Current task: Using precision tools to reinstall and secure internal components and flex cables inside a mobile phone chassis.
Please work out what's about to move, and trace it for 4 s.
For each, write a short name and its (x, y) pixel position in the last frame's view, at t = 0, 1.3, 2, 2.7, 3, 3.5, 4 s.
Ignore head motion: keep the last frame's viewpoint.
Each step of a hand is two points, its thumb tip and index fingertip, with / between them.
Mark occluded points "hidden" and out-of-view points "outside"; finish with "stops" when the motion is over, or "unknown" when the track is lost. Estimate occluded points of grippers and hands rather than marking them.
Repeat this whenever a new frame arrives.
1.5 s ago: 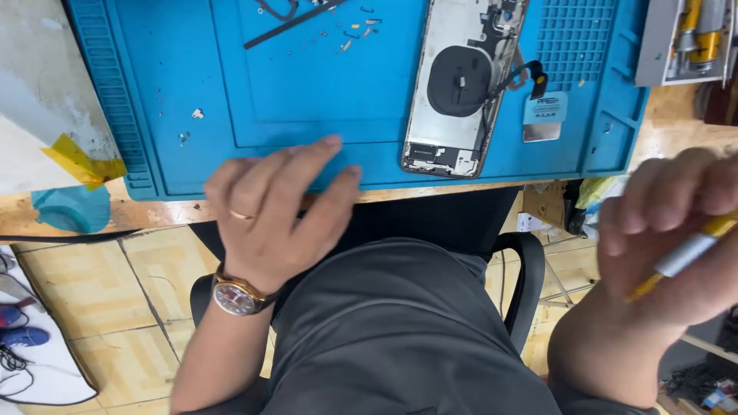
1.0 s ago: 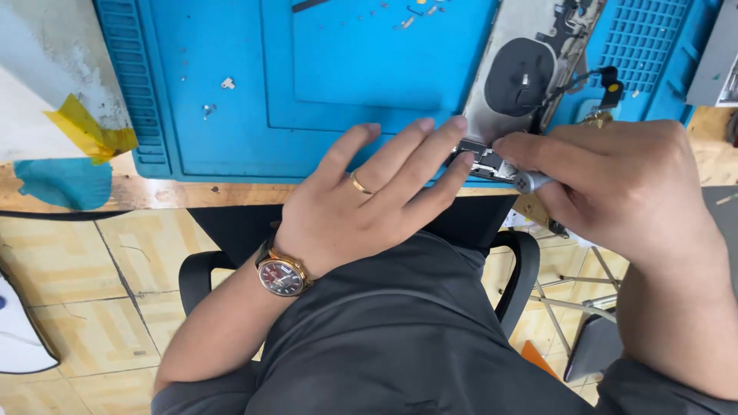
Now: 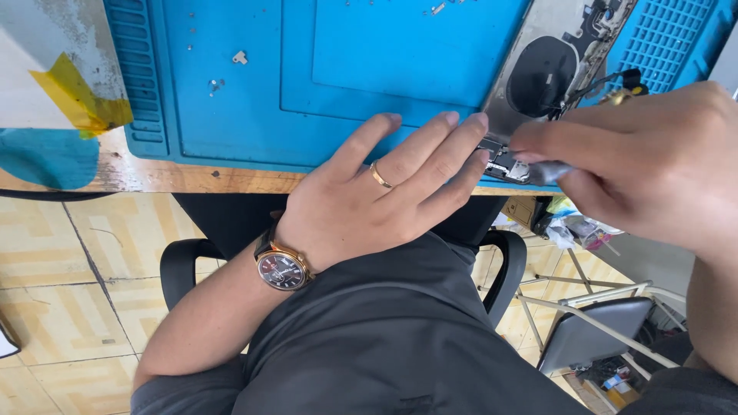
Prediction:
yellow and silver precision screwdriver with gold tip: (547, 173) (653, 225) (582, 202) (595, 191) (597, 206) (539, 261) (629, 286)
long thin silver metal bracket: (500, 169) (500, 169) (500, 169) (508, 177) (514, 182) (373, 159) (229, 136)
left hand: (469, 168)/(476, 151) (473, 162)/(477, 161) (480, 172)/(476, 164) (492, 154)/(482, 171) (530, 165)/(494, 184) (319, 222)/(326, 212) (265, 209)/(261, 180)
right hand: (557, 155)/(515, 143) (621, 222)/(610, 195) (535, 194)/(543, 178) (537, 189)/(559, 177) (543, 193)/(553, 195) (486, 253)/(495, 224) (723, 310)/(597, 242)

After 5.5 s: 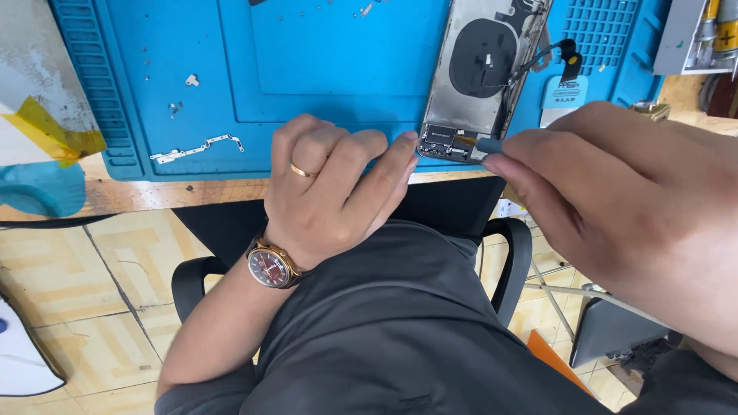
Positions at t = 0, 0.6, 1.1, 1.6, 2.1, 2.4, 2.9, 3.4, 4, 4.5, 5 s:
yellow and silver precision screwdriver with gold tip: (494, 146) (455, 157) (450, 157) (435, 150) (442, 161) (457, 165) (470, 175) (503, 180) (485, 201) (389, 263) (385, 272)
left hand: (416, 146)/(410, 139) (397, 134)/(405, 132) (399, 138)/(404, 131) (268, 208)/(318, 176) (95, 261)/(143, 215) (116, 245)/(161, 203) (130, 188)/(138, 156) (169, 195)/(167, 176) (162, 185)/(177, 151) (241, 184)/(229, 172) (291, 207)/(267, 201)
right hand: (506, 193)/(504, 149) (478, 207)/(470, 161) (475, 210)/(468, 164) (467, 225)/(429, 150) (488, 217)/(456, 163) (498, 223)/(472, 167) (434, 166)/(462, 153) (483, 178)/(502, 160) (477, 208)/(487, 181) (389, 223)/(370, 281) (376, 290)/(397, 271)

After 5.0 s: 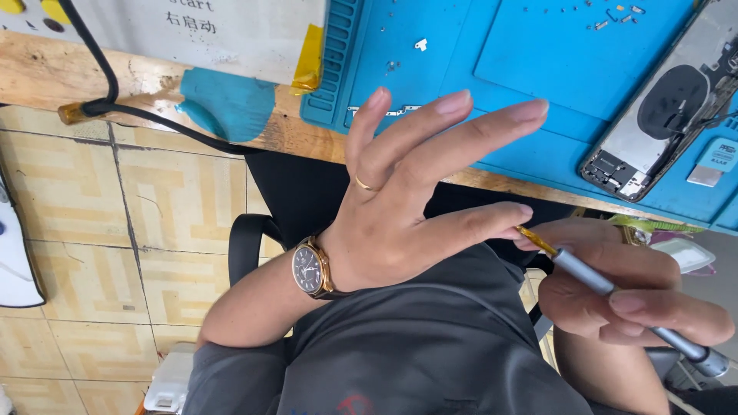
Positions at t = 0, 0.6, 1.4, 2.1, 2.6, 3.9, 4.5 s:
yellow and silver precision screwdriver with gold tip: (617, 295) (625, 282) (685, 278) outside (731, 238) (655, 196) (670, 203)
left hand: (529, 209)/(534, 200) (424, 66)/(434, 94) (483, 128)/(453, 96) (525, 202)/(525, 147) (621, 212)/(646, 166) (616, 208)/(634, 156) (631, 193)/(630, 168)
right hand: (606, 310)/(629, 297) (599, 264)/(634, 271) (648, 273)/(691, 284) outside (728, 242)/(728, 226) (671, 262)/(659, 202) (690, 236)/(684, 198)

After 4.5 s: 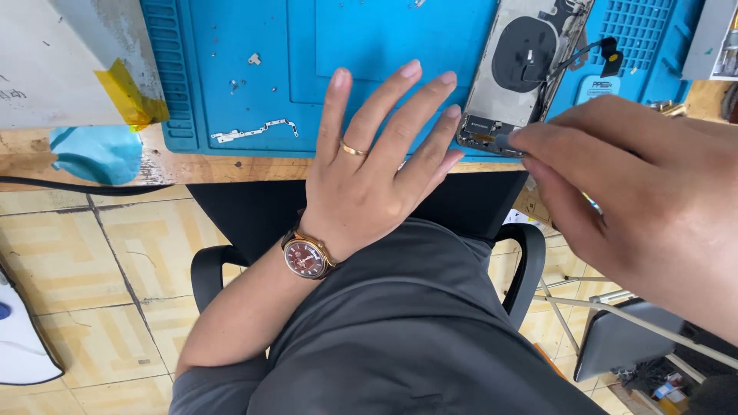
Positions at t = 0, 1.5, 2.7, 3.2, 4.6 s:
yellow and silver precision screwdriver with gold tip: (507, 142) (525, 144) (542, 161) (558, 150) (513, 129)
left hand: (466, 141)/(457, 118) (481, 126)/(484, 135) (493, 137)/(489, 144) (496, 131)/(490, 145) (468, 133)/(475, 136)
right hand: (532, 170)/(517, 134) (533, 189)/(534, 144) (578, 212)/(546, 164) (571, 181)/(568, 145) (561, 170)/(526, 126)

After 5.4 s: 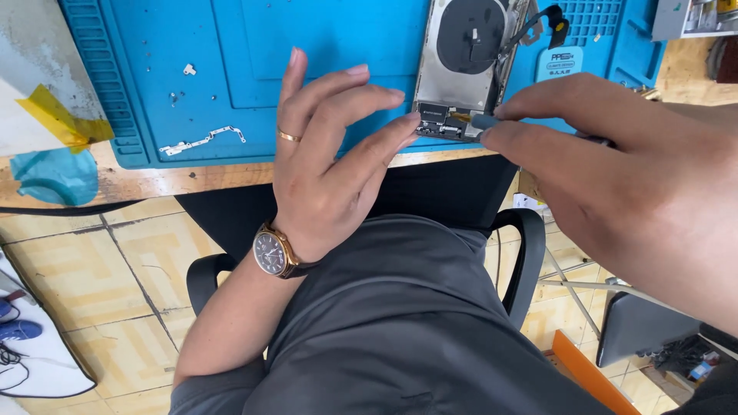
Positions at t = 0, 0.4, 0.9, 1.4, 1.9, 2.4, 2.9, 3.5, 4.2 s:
yellow and silver precision screwdriver with gold tip: (489, 122) (496, 124) (511, 131) (534, 139) (533, 129) (515, 132) (538, 136) (529, 133) (536, 130)
left hand: (407, 122)/(417, 117) (422, 126)/(421, 119) (418, 123)/(417, 119) (421, 123)/(420, 119) (423, 122)/(420, 119) (423, 132)/(423, 126) (420, 131)/(419, 133) (423, 131)/(422, 130) (422, 127)/(422, 128)
right hand: (534, 168)/(495, 126) (537, 165)/(515, 122) (532, 163)/(523, 126) (550, 171)/(546, 137) (550, 153)/(548, 125) (535, 176)/(525, 126) (546, 172)/(528, 115) (562, 156)/(545, 143) (560, 158)/(554, 135)

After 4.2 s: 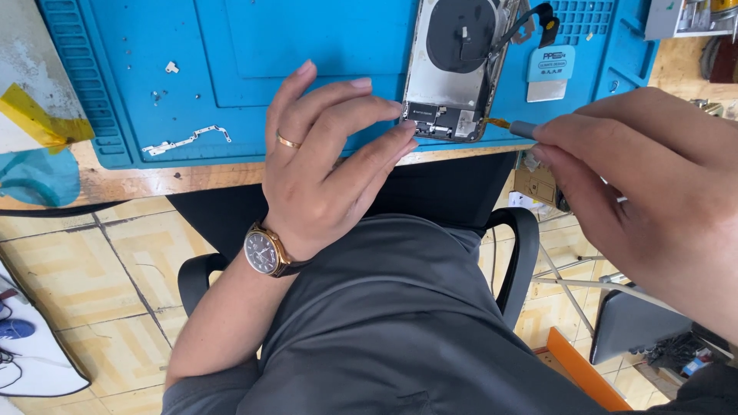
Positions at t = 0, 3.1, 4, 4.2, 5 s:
grey precision screwdriver with dark tip: hidden outside (564, 157) (585, 159) (585, 166)
left hand: (410, 126)/(410, 128) (422, 135)/(420, 136) (422, 138)/(419, 139) (424, 137)/(419, 139) (420, 133)/(414, 133)
right hand: (550, 159)/(544, 136) (708, 142)/(709, 102) (546, 190)/(593, 171) (549, 199)/(525, 141) (570, 195)/(560, 154)

